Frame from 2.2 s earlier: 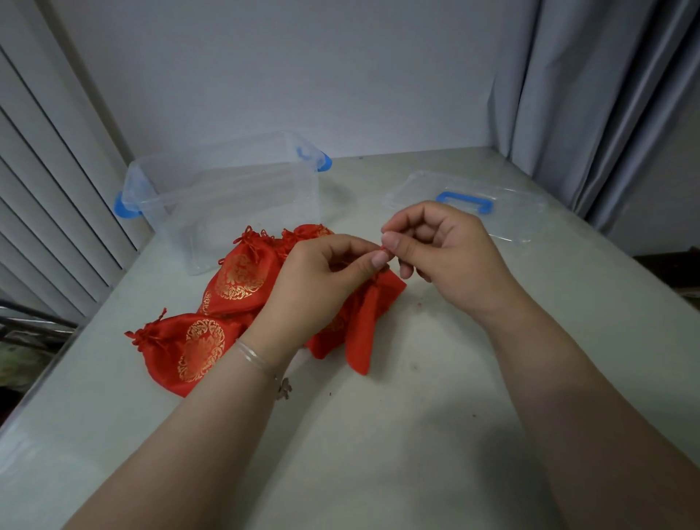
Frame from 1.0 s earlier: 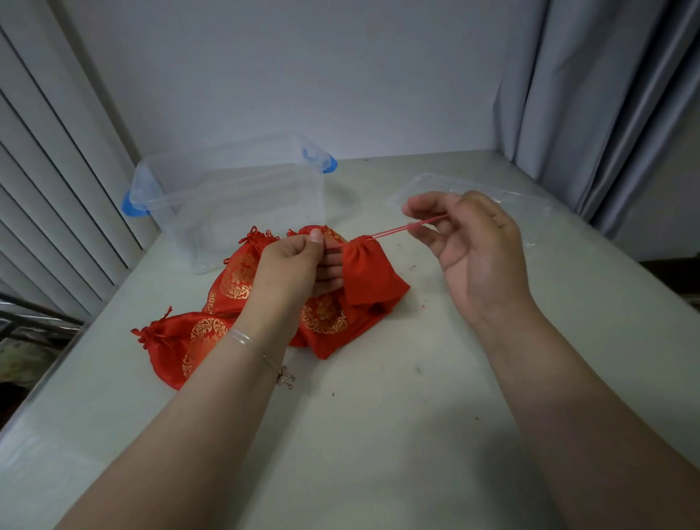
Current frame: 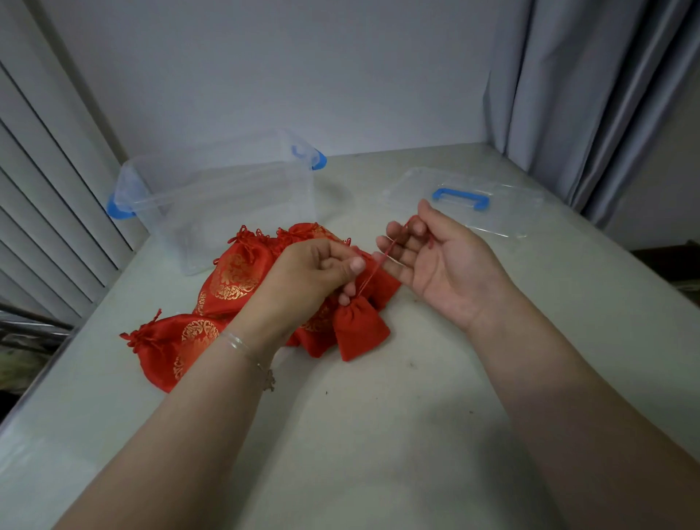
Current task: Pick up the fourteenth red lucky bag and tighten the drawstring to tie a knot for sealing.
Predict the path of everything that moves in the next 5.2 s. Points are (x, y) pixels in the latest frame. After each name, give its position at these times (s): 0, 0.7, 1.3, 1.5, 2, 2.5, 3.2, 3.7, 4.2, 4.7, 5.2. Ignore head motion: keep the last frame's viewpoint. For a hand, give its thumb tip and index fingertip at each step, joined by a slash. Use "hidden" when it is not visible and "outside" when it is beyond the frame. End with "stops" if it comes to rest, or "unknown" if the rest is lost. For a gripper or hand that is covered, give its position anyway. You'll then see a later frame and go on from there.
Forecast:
small red drawstring pouch: (359, 327) (372, 313) (349, 306) (342, 309) (349, 278) (369, 302) (364, 298) (355, 291) (354, 278) stops
left hand: (360, 259)/(361, 266) (362, 262)/(366, 263) (357, 254)/(361, 261) (357, 252)/(357, 270) (338, 247)/(337, 239) (360, 263)/(347, 255) (360, 255)/(349, 236) (349, 248)/(349, 227) (344, 237)/(354, 239) (343, 234)/(351, 242) (345, 228)/(351, 242)
right hand: (415, 202)/(418, 231) (364, 238)/(364, 253) (393, 207)/(381, 241) (403, 206)/(399, 239) (395, 233)/(409, 263) (362, 271)/(362, 268) (363, 255)/(354, 259) (376, 261)/(374, 264) (375, 256)/(376, 257) (373, 274)/(372, 275) (375, 250)/(374, 253)

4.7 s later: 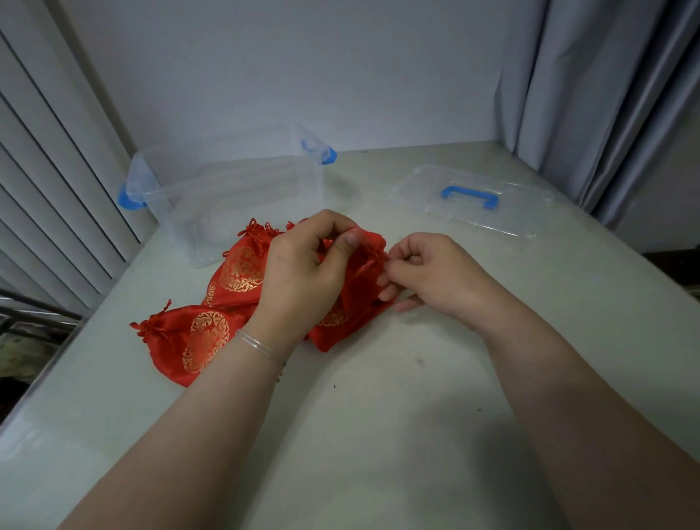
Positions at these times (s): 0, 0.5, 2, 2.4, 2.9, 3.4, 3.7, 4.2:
small red drawstring pouch: (363, 273) (368, 272) (342, 287) (352, 283) (370, 307) (371, 316) (370, 296) (368, 311)
left hand: (356, 228)/(365, 237) (359, 223)/(364, 237) (326, 239)/(322, 248) (337, 228)/(337, 232) (357, 273)/(363, 274) (367, 270)/(371, 266) (360, 254)/(368, 247) (367, 259)/(381, 249)
right hand: (384, 269)/(383, 270) (386, 246)/(386, 248) (351, 267)/(352, 268) (364, 250)/(367, 251) (356, 261)/(357, 260) (362, 266)/(353, 277) (370, 253)/(364, 258) (372, 231)/(340, 261)

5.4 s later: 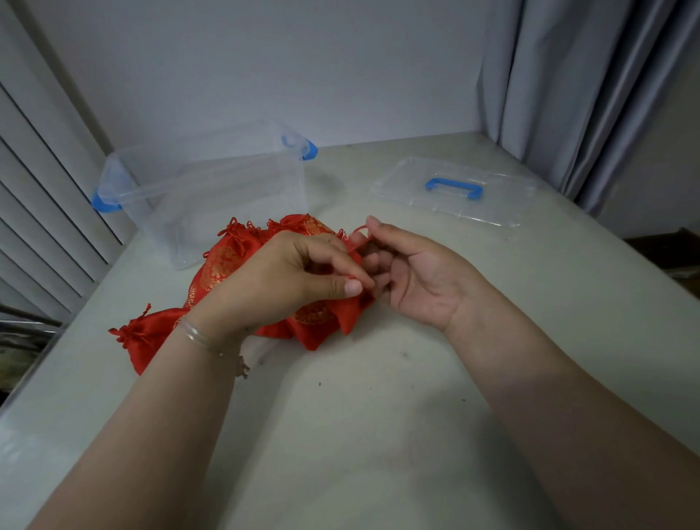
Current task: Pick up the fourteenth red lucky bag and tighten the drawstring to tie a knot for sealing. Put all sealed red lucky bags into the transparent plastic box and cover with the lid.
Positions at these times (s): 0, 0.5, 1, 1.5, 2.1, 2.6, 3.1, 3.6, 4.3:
small red drawstring pouch: (351, 297) (349, 275) (350, 275) (351, 282) (362, 290) (361, 285) (347, 281) (314, 287) hidden
bunch of red lucky bags: hidden hidden hidden hidden hidden hidden hidden (291, 268) (341, 97)
clear plastic box with blue latches: (210, 191) (210, 191) (210, 191) (210, 191) (210, 191) (210, 191) (210, 191) (210, 191) (224, 173)
left hand: (364, 290)/(375, 280) (337, 240)/(342, 235) (337, 251)/(339, 241) (340, 252)/(351, 243) (349, 244)/(352, 233) (336, 239)/(335, 238) (328, 239)/(329, 235) (258, 208)/(246, 180) (206, 178)/(218, 180)
right hand: (361, 222)/(360, 238) (350, 234)/(358, 211) (351, 240)/(340, 223) (343, 257)/(346, 263) (358, 257)/(348, 246) (369, 253)/(369, 256) (329, 253)/(347, 218) (308, 313)/(317, 258) (364, 130)/(357, 100)

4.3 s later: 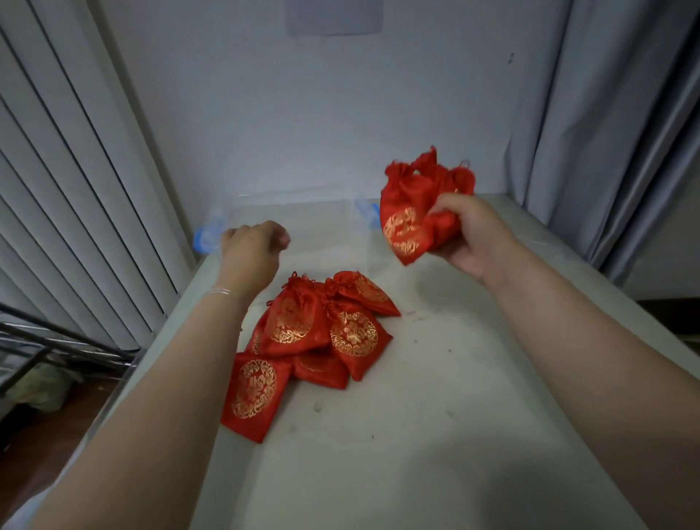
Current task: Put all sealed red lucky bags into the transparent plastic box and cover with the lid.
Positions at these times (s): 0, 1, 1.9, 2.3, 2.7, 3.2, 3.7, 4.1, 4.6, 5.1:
bunch of red lucky bags: (421, 205) (375, 269) (375, 269) (375, 269) hidden hidden hidden hidden hidden hidden
bunch of red lucky bags: (359, 317) (349, 323) (368, 270) (366, 185) (353, 253) hidden hidden hidden hidden hidden
bunch of red lucky bags: (295, 328) (295, 328) (319, 319) (315, 247) (318, 172) (350, 234) stops
red lucky bag with gold emblem: (254, 391) (254, 391) (254, 391) (254, 391) (254, 391) (254, 391) (328, 284) (406, 231) (415, 247) (415, 247)
clear plastic box with blue latches: (293, 235) (365, 245) stops
clear plastic lid with blue handle: (514, 243) (514, 243) (514, 243) (514, 243) (514, 243) (514, 243) (514, 243) (514, 243) (514, 243) (497, 254)
left hand: (277, 238)/(285, 239) (313, 252)/(317, 250) (299, 337)/(314, 295) (307, 266)/(325, 222) (309, 205)/(305, 154) (303, 226)/(305, 214) (275, 237)/(301, 228) (345, 233)/(338, 219) (351, 239)/(340, 222) (356, 241)/(337, 228)
right hand: (424, 215)/(417, 189) (334, 346)/(347, 288) (366, 295)/(357, 277) (363, 212)/(376, 181) (350, 229)/(366, 190) (268, 392)/(282, 343) (362, 258)/(347, 241) (413, 222)/(412, 220) (456, 284)/(469, 265) (483, 277)/(493, 268)

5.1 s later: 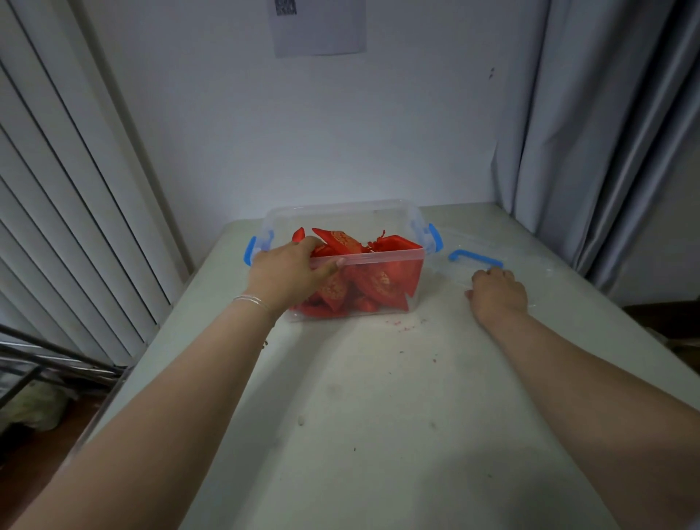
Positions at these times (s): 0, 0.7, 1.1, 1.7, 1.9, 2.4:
clear plastic lid with blue handle: (479, 263) (342, 222) (333, 223) stops
left hand: (339, 254)/(321, 241) (229, 214)/(250, 232) (261, 234)/(261, 237) (261, 237)/(241, 233) (260, 238)/(239, 225) (259, 234)/(254, 226)
right hand: (468, 286)/(479, 277) (388, 240)/(378, 228) (376, 242)/(358, 229) (417, 224)/(445, 229) (415, 225)/(410, 237) (420, 231)/(415, 235)

